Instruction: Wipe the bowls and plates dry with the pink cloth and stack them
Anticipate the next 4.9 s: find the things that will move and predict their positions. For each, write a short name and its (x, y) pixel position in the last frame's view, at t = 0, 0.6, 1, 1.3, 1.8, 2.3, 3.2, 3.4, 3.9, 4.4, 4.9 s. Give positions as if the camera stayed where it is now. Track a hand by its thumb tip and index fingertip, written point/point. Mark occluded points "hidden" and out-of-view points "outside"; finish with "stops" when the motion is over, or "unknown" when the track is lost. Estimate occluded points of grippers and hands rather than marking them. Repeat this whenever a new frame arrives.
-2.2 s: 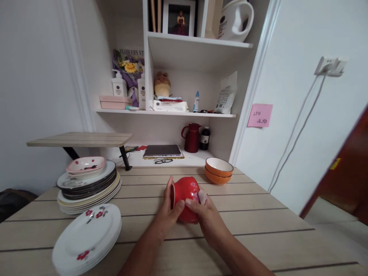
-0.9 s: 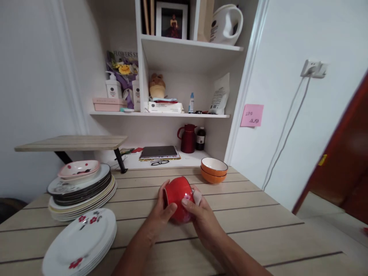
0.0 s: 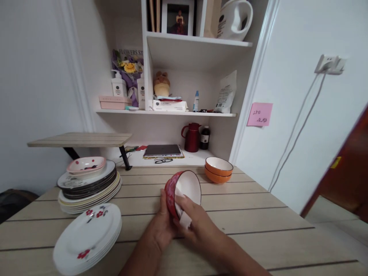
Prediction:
red bowl with pink flowers: (183, 193) (184, 201) (188, 199) (179, 193) (184, 197) (185, 197) (189, 193) (188, 196) (182, 188) (188, 191) (188, 197)
pink cloth: (183, 215) (205, 195) (211, 195) (185, 220) (204, 201) (205, 200) (211, 201) (210, 205) (194, 208) (211, 196) (208, 199)
left hand: (163, 188)/(188, 198) (180, 200)/(164, 176) (174, 198)/(179, 181) (163, 187)/(186, 195) (176, 203)/(168, 176) (176, 197)/(179, 181) (190, 216)/(167, 176) (187, 212)/(170, 176) (173, 192)/(188, 192) (183, 196)/(180, 181) (188, 198)/(177, 179)
right hand: (179, 226)/(168, 200) (194, 191)/(190, 187) (193, 195)/(190, 187) (172, 224)/(170, 213) (196, 191)/(195, 186) (186, 196)/(187, 186) (201, 191)/(199, 184) (201, 190)/(197, 184) (178, 211)/(181, 197) (192, 198)/(194, 190) (198, 190)/(194, 185)

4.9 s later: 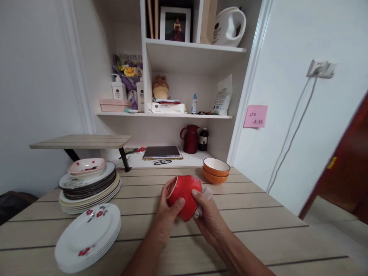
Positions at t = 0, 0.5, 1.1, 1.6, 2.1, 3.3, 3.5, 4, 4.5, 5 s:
red bowl with pink flowers: (186, 196) (177, 195) (185, 203) (175, 197) (181, 195) (180, 193) (181, 188) (187, 194) (181, 193) (181, 194)
pink cloth: (204, 199) (180, 219) (205, 200) (177, 221) (198, 198) (179, 221) (200, 201) (211, 192) (181, 217) (198, 200)
left hand: (185, 198)/(175, 179) (167, 185)/(177, 187) (178, 197)/(174, 177) (164, 186)/(179, 192) (175, 187)/(168, 177) (166, 184)/(181, 191) (174, 187)/(177, 179) (192, 209)/(173, 175) (163, 186)/(186, 194) (175, 188)/(170, 177)
right hand: (195, 189)/(191, 185) (176, 222)/(176, 217) (195, 188)/(192, 187) (176, 231)/(166, 212) (182, 202)/(182, 188) (177, 224)/(171, 217) (186, 201)/(185, 194) (198, 188)/(193, 180) (175, 232)/(166, 208) (182, 205)/(181, 190)

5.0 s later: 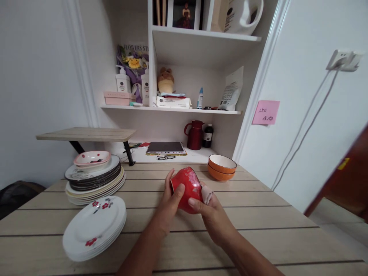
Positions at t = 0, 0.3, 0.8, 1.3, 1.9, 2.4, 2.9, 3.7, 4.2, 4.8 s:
red bowl with pink flowers: (187, 189) (192, 193) (192, 196) (185, 196) (193, 190) (189, 190) (185, 191) (187, 188) (189, 186) (191, 198)
pink cloth: (206, 195) (213, 189) (211, 189) (185, 209) (209, 187) (194, 203) (200, 198) (191, 208) (205, 188) (208, 205)
left hand: (181, 183)/(176, 172) (197, 200)/(180, 169) (193, 193)/(182, 175) (171, 179)/(191, 189) (201, 204)/(184, 173) unknown
right hand: (189, 200)/(187, 185) (199, 187)/(198, 178) (197, 187)/(196, 181) (181, 225)/(171, 210) (196, 189)/(192, 178) (183, 220)/(174, 194) (183, 210)/(180, 199) (176, 228)/(171, 194) (190, 195)/(187, 189) (199, 184)/(196, 182)

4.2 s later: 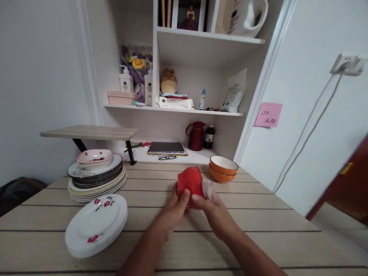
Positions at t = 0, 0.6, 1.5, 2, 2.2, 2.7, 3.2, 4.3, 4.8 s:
red bowl with pink flowers: (190, 186) (193, 198) (188, 202) (189, 199) (182, 194) (189, 199) (185, 196) (186, 193) (185, 192)
pink cloth: (207, 189) (210, 205) (191, 206) (193, 201) (185, 195) (184, 196) (178, 198) (182, 208) (181, 206)
left hand: (185, 188)/(185, 180) (190, 191)/(179, 172) (183, 185)/(194, 188) (183, 188)/(193, 187) (176, 190)/(184, 186) (181, 188)/(192, 187) (178, 189)/(188, 193) (175, 187)/(185, 190) (175, 186)/(184, 189)
right hand: (192, 195)/(189, 189) (201, 184)/(198, 182) (193, 193)/(191, 185) (193, 190)/(201, 169) (209, 182)/(206, 173) (185, 209)/(185, 182) (180, 207)/(178, 201) (179, 222)/(175, 206) (179, 221)/(174, 202)

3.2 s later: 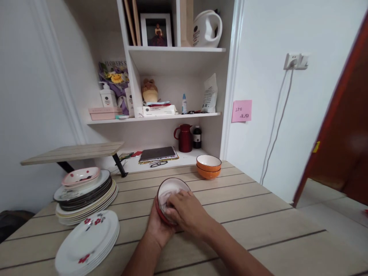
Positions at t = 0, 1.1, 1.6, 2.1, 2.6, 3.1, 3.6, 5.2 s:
pink cloth: (166, 204) (171, 212) (171, 211) (171, 210) (165, 213) (163, 211) (176, 188) (186, 211)
left hand: (167, 195)/(176, 197) (164, 193)/(174, 194) (164, 193)/(173, 193) (164, 192)/(175, 194) (161, 194)/(171, 194) (159, 192)/(172, 195) (161, 195)/(168, 186) unknown
right hand: (168, 212)/(166, 207) (169, 227)/(164, 211) (169, 225)/(164, 208) (170, 226)/(163, 208) (163, 234)/(156, 206) (164, 231)/(160, 223) (163, 193)/(164, 190) (176, 188)/(171, 186)

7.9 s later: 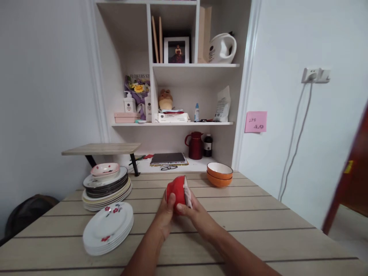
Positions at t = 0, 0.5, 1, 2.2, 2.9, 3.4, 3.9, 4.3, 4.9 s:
red bowl with pink flowers: (177, 194) (179, 197) (182, 197) (186, 199) (179, 200) (183, 194) (178, 193) (177, 195) (181, 197)
pink cloth: (187, 195) (183, 205) (195, 195) (198, 209) (196, 201) (195, 195) (191, 194) (182, 203) (184, 206)
left hand: (172, 192)/(176, 183) (168, 190)/(184, 194) (181, 200)/(172, 181) (186, 203)/(169, 179) (167, 191)/(179, 191) (179, 194)/(173, 180) (178, 195)/(172, 180) (166, 193)/(180, 192) (167, 188)/(185, 196)
right hand: (178, 205)/(175, 186) (173, 216)/(171, 207) (185, 197)/(181, 185) (189, 189)/(184, 188) (169, 225)/(166, 202) (182, 198)/(180, 188) (182, 202)/(179, 184) (172, 215)/(170, 195) (172, 222)/(170, 207)

